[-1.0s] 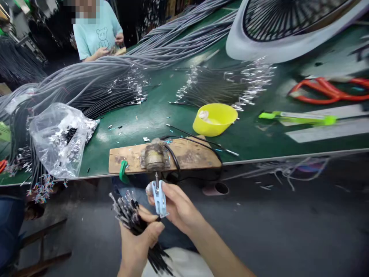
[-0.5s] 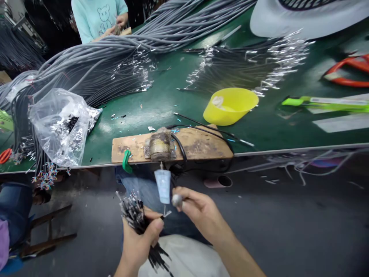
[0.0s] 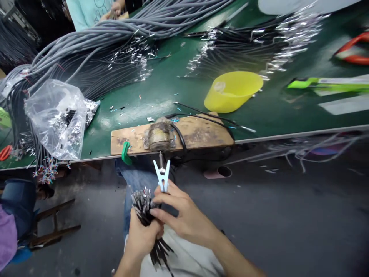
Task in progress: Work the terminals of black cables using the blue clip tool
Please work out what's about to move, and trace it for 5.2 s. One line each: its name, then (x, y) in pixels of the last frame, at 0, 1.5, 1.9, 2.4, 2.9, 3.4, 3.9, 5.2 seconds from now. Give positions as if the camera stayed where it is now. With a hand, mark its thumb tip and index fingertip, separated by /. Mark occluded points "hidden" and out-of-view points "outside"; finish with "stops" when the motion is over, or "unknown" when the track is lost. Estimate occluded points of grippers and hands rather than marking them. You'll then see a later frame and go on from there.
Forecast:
bundle of black cables: (150, 225) (145, 218) (144, 218) (138, 219) (138, 205) (142, 217) (146, 222) (140, 216)
left hand: (162, 211)/(158, 212) (156, 203)/(156, 210) (151, 202)/(151, 210) (160, 214)/(157, 214) (158, 198)/(157, 199) (154, 206)/(154, 200) (153, 204)/(152, 211) (162, 209)/(157, 210)
right hand: (154, 203)/(155, 209) (163, 197)/(164, 207) (166, 186)/(167, 189) (171, 164)/(160, 174) (171, 157)/(152, 171) (165, 193)/(165, 198) (157, 195)/(157, 203) (167, 158)/(164, 175)

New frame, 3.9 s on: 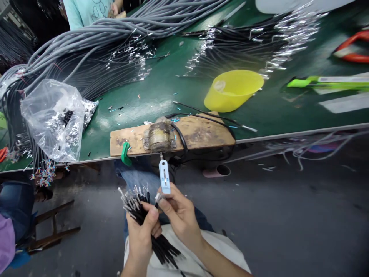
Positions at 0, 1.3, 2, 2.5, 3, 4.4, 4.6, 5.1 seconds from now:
bundle of black cables: (148, 225) (141, 219) (143, 217) (152, 224) (151, 225) (142, 220) (143, 211) (145, 219)
left hand: (154, 207)/(153, 213) (164, 212)/(159, 212) (165, 209)/(162, 211) (169, 216)/(158, 215) (158, 206)/(156, 210) (159, 211)/(156, 210) (159, 202)/(157, 203) (163, 208)/(157, 208)
right hand: (158, 197)/(158, 205) (169, 159)/(165, 176) (177, 180)/(175, 196) (160, 200)/(165, 205) (163, 196)/(170, 208) (166, 163)/(168, 177) (163, 161)/(160, 174) (179, 180)/(177, 188)

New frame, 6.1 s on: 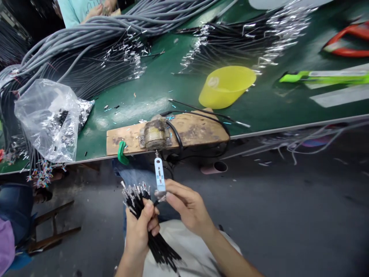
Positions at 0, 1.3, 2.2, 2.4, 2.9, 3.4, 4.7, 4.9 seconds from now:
bundle of black cables: (146, 222) (138, 215) (136, 218) (143, 219) (135, 209) (134, 203) (144, 222) (146, 222)
left hand: (150, 201)/(151, 210) (159, 210)/(154, 209) (153, 211)/(151, 213) (150, 207)/(151, 216) (158, 209)/(156, 210) (155, 196)/(154, 198) (156, 208)/(153, 207) (155, 206)/(153, 206)
right hand: (164, 195)/(157, 201) (163, 174)/(158, 181) (170, 198)/(152, 191) (158, 207)/(153, 206) (162, 195)/(161, 198) (162, 158)/(148, 169) (156, 195)/(157, 203) (159, 194)/(160, 205)

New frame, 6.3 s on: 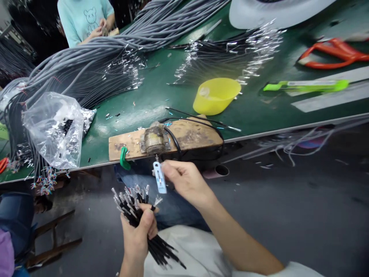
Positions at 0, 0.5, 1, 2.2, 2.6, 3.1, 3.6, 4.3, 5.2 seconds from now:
bundle of black cables: (143, 223) (142, 210) (145, 222) (153, 228) (150, 228) (152, 228) (149, 226) (144, 222) (140, 220)
left hand: (149, 209)/(153, 212) (160, 201)/(156, 199) (165, 215)/(160, 211) (160, 210)/(159, 217) (156, 208)/(161, 218) (155, 209)/(158, 220) (157, 210)/(159, 218) (162, 216)/(159, 216) (160, 216)/(153, 216)
right hand: (156, 164)/(163, 180) (161, 161)/(150, 176) (171, 201)/(176, 212) (163, 203)/(166, 211) (166, 202)/(168, 213) (163, 201)/(166, 212) (163, 204)/(162, 210) (165, 199)/(164, 204) (166, 166)/(160, 181)

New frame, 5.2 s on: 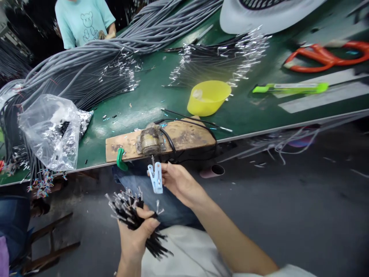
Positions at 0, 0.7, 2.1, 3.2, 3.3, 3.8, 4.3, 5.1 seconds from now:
bundle of black cables: (137, 221) (132, 216) (136, 220) (141, 218) (143, 218) (142, 218) (146, 218) (148, 221)
left hand: (156, 216)/(150, 216) (153, 211)/(148, 213) (156, 213)/(149, 214) (156, 208)/(160, 211) (158, 210)/(161, 216) (159, 213)/(161, 217) (164, 217)/(164, 226) (154, 205)/(160, 214)
right hand: (161, 167)/(156, 181) (158, 203)/(152, 206) (162, 168)/(158, 179) (159, 204)/(160, 204) (152, 206)/(153, 207) (163, 188)/(171, 202) (156, 194)/(171, 209) (161, 188)/(157, 194)

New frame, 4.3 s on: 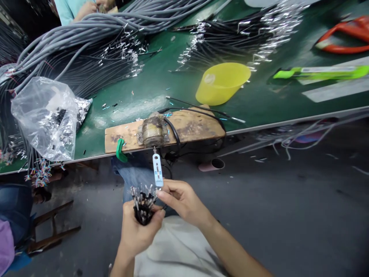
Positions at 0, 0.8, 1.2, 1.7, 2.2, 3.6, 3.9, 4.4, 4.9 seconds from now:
bundle of black cables: (144, 209) (146, 213) (148, 216) (139, 212) (134, 205) (148, 220) (146, 221) (147, 220) (142, 211)
left hand: (163, 209)/(163, 217) (153, 197)/(158, 206) (159, 202)/(161, 214) (159, 207)/(157, 206) (152, 196)/(153, 196) (160, 206)/(160, 216) (149, 201)/(151, 208) (152, 197)/(154, 211) (162, 204)/(161, 205)
right hand: (156, 187)/(170, 202) (161, 181)/(157, 186) (158, 191)/(164, 202) (162, 197)/(157, 197) (154, 155)/(145, 171) (156, 195)/(157, 206) (159, 194)/(155, 204) (157, 194)/(159, 203) (166, 199)/(163, 201)

